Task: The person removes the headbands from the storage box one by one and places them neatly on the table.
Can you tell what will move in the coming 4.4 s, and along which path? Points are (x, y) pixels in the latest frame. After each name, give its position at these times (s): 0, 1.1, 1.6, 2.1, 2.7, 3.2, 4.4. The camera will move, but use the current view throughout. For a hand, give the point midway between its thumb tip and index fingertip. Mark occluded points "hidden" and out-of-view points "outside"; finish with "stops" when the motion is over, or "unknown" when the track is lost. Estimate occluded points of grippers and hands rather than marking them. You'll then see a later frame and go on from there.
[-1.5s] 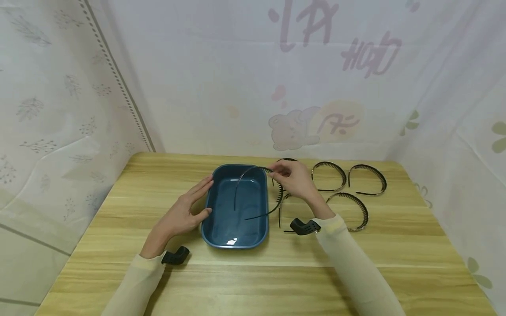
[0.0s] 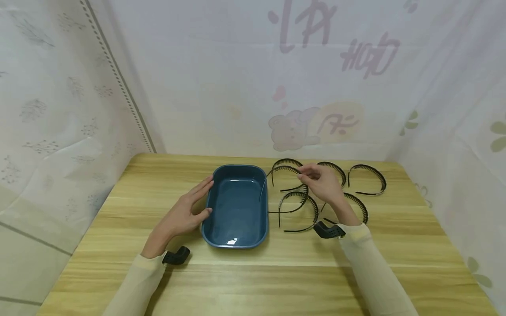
black toothed headband: (285, 190) (299, 192) (310, 193) (319, 194) (330, 195) (343, 198) (371, 203)
right hand: (293, 174) (307, 178) (319, 181) (328, 181) (340, 184) (354, 187) (384, 195)

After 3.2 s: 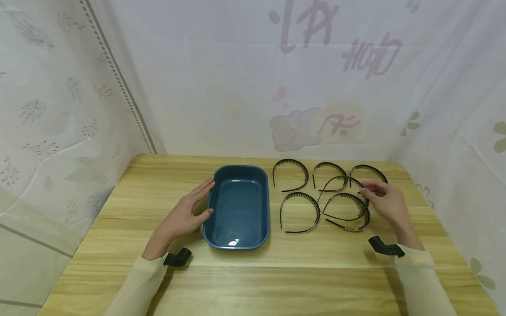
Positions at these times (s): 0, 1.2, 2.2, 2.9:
black toothed headband: (345, 198) (373, 203) (395, 212) (396, 216)
right hand: (356, 188) (386, 196) (409, 207) (413, 213)

